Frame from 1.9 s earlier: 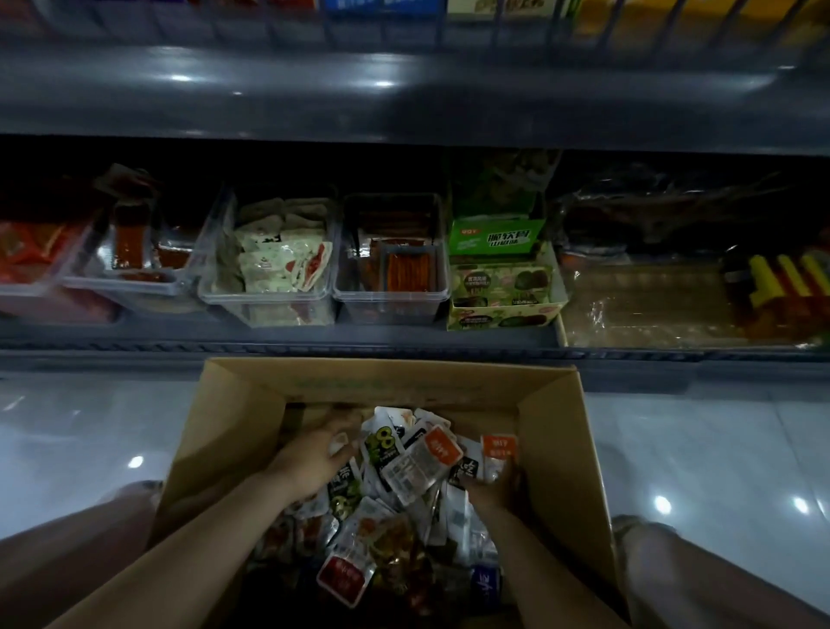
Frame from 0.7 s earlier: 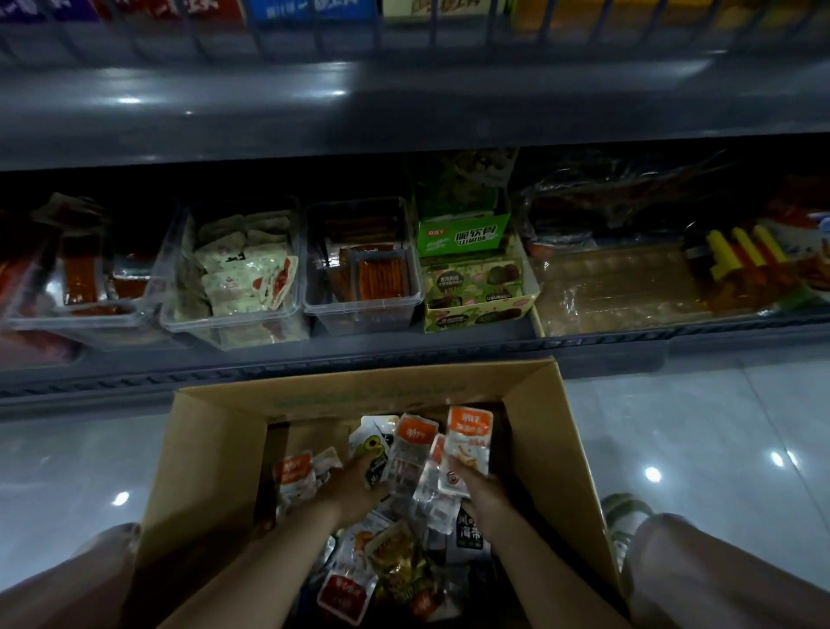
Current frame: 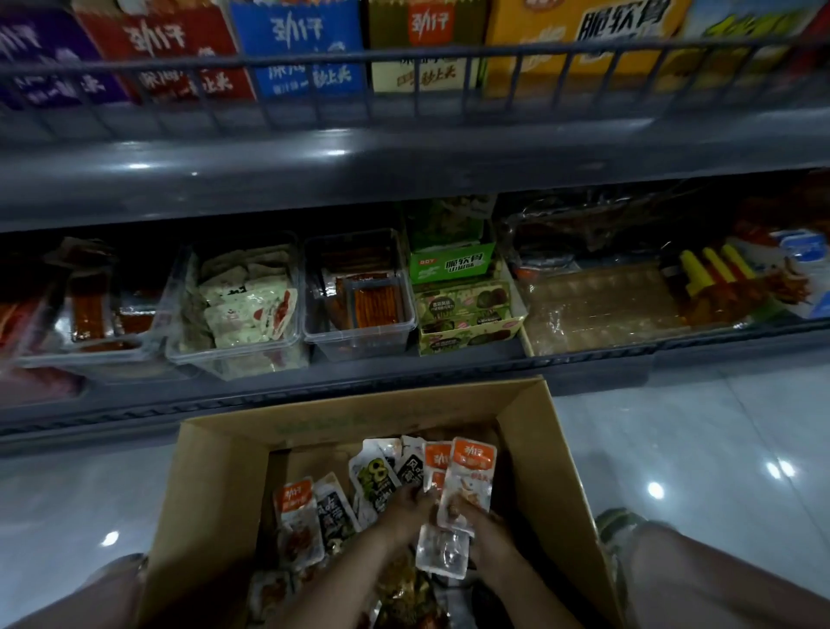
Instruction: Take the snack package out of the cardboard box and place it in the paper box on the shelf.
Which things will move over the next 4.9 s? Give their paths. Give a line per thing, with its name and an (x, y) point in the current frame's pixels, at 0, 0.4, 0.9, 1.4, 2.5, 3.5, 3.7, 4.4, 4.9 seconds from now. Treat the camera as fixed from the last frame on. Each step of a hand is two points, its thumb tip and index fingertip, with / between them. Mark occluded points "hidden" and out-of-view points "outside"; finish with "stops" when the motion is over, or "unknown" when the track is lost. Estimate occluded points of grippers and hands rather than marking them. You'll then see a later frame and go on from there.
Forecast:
stack of orange-and-white snack packets: (460, 490) (442, 465) (337, 427) (363, 386) (362, 401) (116, 374) outside outside outside
left hand: (433, 485)/(439, 498) (429, 488)/(416, 455) (269, 376)/(289, 360) (283, 341)/(315, 335) (314, 354)/(367, 377) outside unknown
right hand: (446, 504)/(444, 506) (436, 484)/(436, 458) (359, 486)/(363, 419) (388, 397)/(377, 375) (362, 386)/(350, 365) (33, 406)/outside outside outside outside

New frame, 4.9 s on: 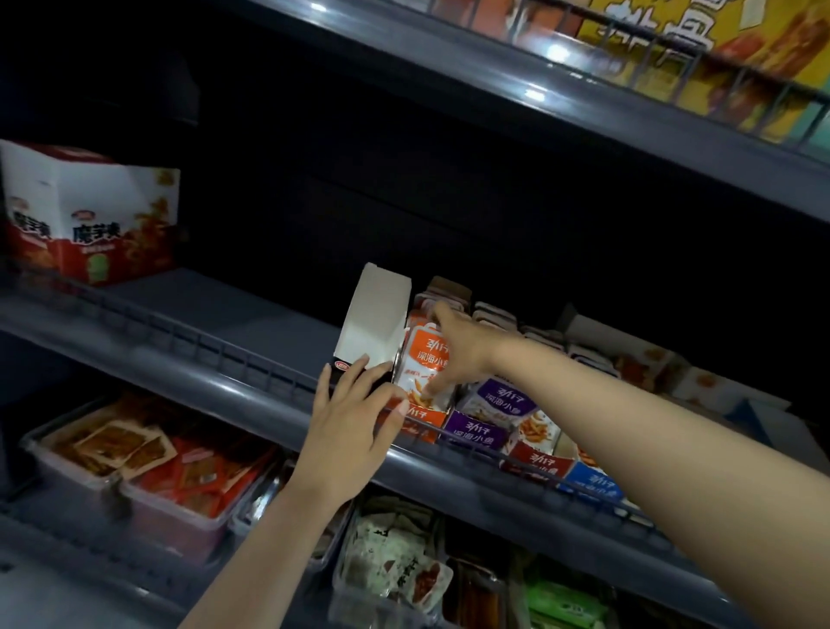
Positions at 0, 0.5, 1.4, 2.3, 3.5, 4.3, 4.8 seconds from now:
left hand: (405, 398)/(407, 394) (407, 406)/(411, 397) (406, 400)/(408, 376) outside outside outside outside
right hand: (421, 393)/(424, 309) (416, 394)/(421, 314) (429, 350)/(433, 283) outside outside outside outside

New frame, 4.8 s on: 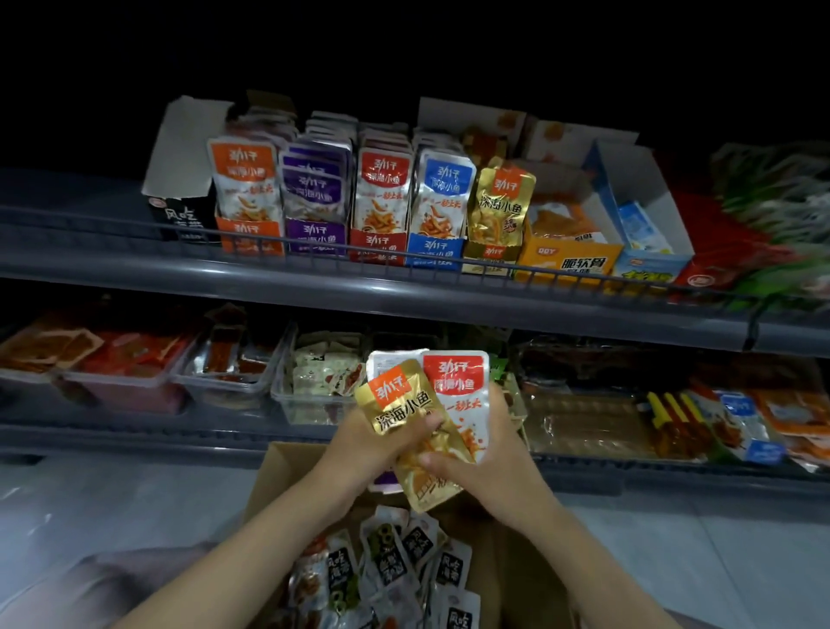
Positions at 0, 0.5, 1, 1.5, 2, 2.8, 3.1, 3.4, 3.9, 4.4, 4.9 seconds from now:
gold snack packet: (415, 434) (475, 413) (472, 425) (497, 405) (473, 412) (474, 407) (514, 309) (535, 167) (499, 201) (480, 183) (480, 183)
red-and-white snack packet: (459, 396) (442, 410) (453, 391) (467, 410) (432, 415) (441, 401) (444, 331) (418, 291) (411, 286) (423, 155) (386, 194)
pair of purple-and-white snack packets: (393, 367) (396, 409) (400, 388) (419, 412) (399, 407) (408, 403) (394, 325) (367, 284) (362, 279) (321, 258) (297, 247)
left hand: (439, 416)/(430, 403) (390, 380)/(401, 379) (420, 400)/(411, 384) (407, 413)/(414, 388) (403, 362)/(442, 389) (450, 400)/(451, 396) (435, 313)/(439, 313) (405, 270)/(409, 264) (398, 260)/(402, 255) (337, 235)/(340, 235) (306, 229)/(311, 234)
right hand: (420, 461)/(449, 387) (454, 413)/(451, 401) (462, 404)/(446, 406) (481, 390)/(466, 394) (461, 397)/(440, 397) (473, 390)/(493, 362) (527, 296)/(539, 274) (550, 157)/(568, 139) (498, 187)/(501, 146) (441, 132)/(450, 103) (383, 184)/(381, 144)

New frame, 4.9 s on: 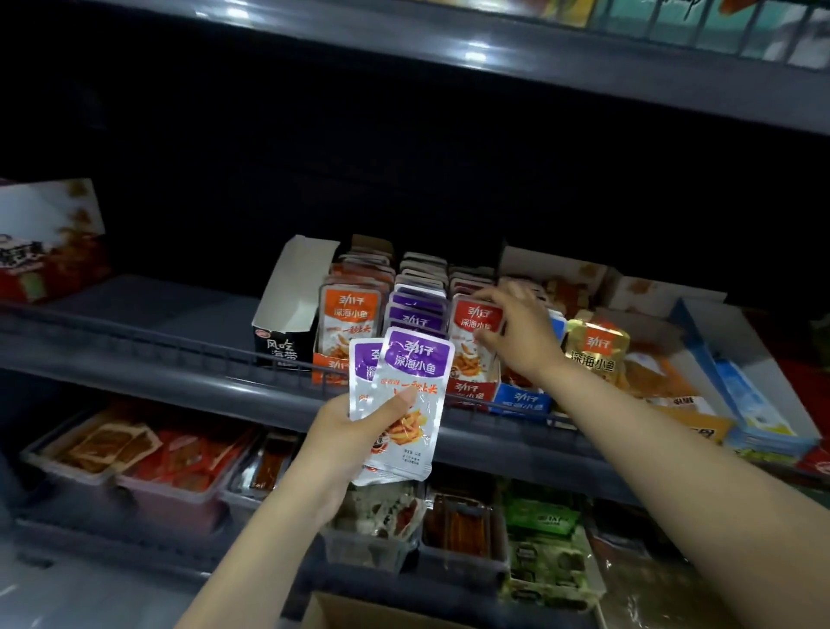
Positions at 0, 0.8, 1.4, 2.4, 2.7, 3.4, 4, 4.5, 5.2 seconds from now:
pair of purple-and-white snack packets: (402, 406) (419, 399) (428, 308) (427, 323) (416, 325) (411, 326) (410, 339) (407, 351) (407, 351)
left hand: (417, 393)/(415, 390) (417, 430)/(407, 406) (415, 401)/(401, 350) (420, 406)/(399, 367) (421, 407)/(400, 364) (416, 408)/(406, 357) (418, 407)/(409, 365) (410, 412)/(402, 367) outside
right hand: (473, 328)/(474, 292) (444, 364)/(452, 342) (431, 308)/(439, 270) (426, 323)/(419, 281) (414, 321)/(407, 285) (406, 323)/(396, 283) (408, 322)/(410, 310) (424, 336)/(427, 310) outside

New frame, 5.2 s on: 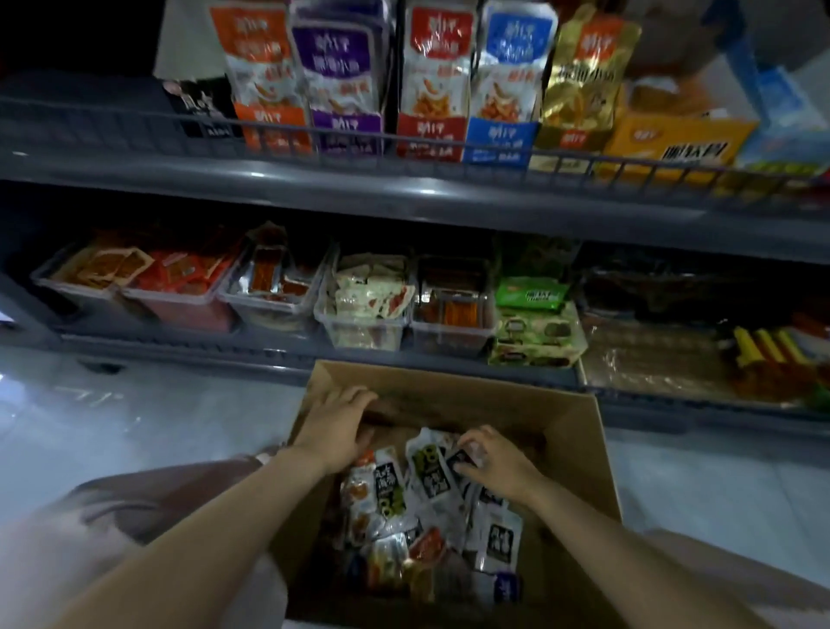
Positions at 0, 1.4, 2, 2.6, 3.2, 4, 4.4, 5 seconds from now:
gold snack packet: (389, 562) (431, 467) (516, 396) (492, 412) (542, 370) (552, 323) (643, 166) (591, 61)
red-and-white snack packet: hidden (408, 438) (489, 313) (487, 323) (501, 325) (460, 322) (458, 239) (482, 131)
orange-and-white snack packet: hidden hidden (488, 457) (435, 369) (470, 410) (458, 384) (446, 306) (459, 214)
left hand: (378, 423)/(380, 387) (348, 430)/(326, 384) (504, 374)/(509, 354) (481, 332)/(481, 338) (521, 365)/(517, 352) (479, 301)/(482, 315) (472, 218)/(471, 241) (493, 100)/(489, 126)
right hand: (454, 464)/(456, 449) (438, 459)/(444, 451) (519, 365)/(538, 327) (532, 356)/(527, 347) (530, 354)/(520, 346) (563, 310)/(534, 311) (644, 175)/(665, 145) (587, 87)/outside

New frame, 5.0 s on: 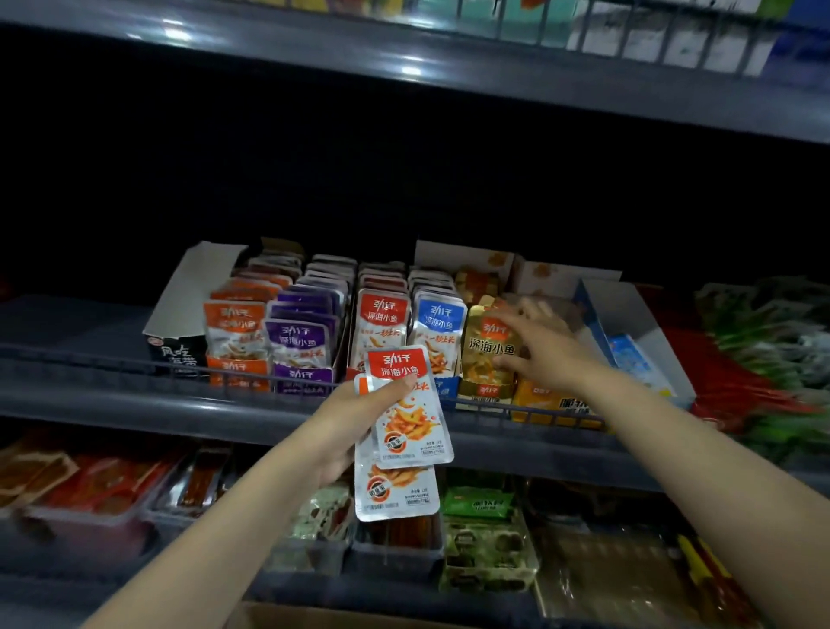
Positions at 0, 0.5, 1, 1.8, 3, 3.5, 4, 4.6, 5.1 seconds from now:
brown cardboard box: (357, 620) (357, 620) (357, 620) (357, 620) (357, 620) (357, 620) (357, 620) outside outside
red-and-white snack packet: (409, 406) (391, 426) (406, 287) (378, 326) (378, 326) (378, 326) (378, 326) hidden hidden
orange-and-white snack packet: (393, 467) (361, 485) (279, 383) (262, 381) (238, 327) (239, 326) (239, 326) hidden hidden
left hand: (417, 383)/(418, 392) (393, 374)/(402, 394) (274, 361)/(282, 339) (249, 362)/(246, 354) (217, 374)/(207, 331) (228, 409)/(239, 376) outside/(243, 606) outside outside
right hand: (493, 354)/(486, 300) (384, 403)/(377, 346) (416, 279)/(431, 243) (385, 304)/(391, 263) (240, 307)/(242, 281) (278, 334)/(281, 304) outside outside outside

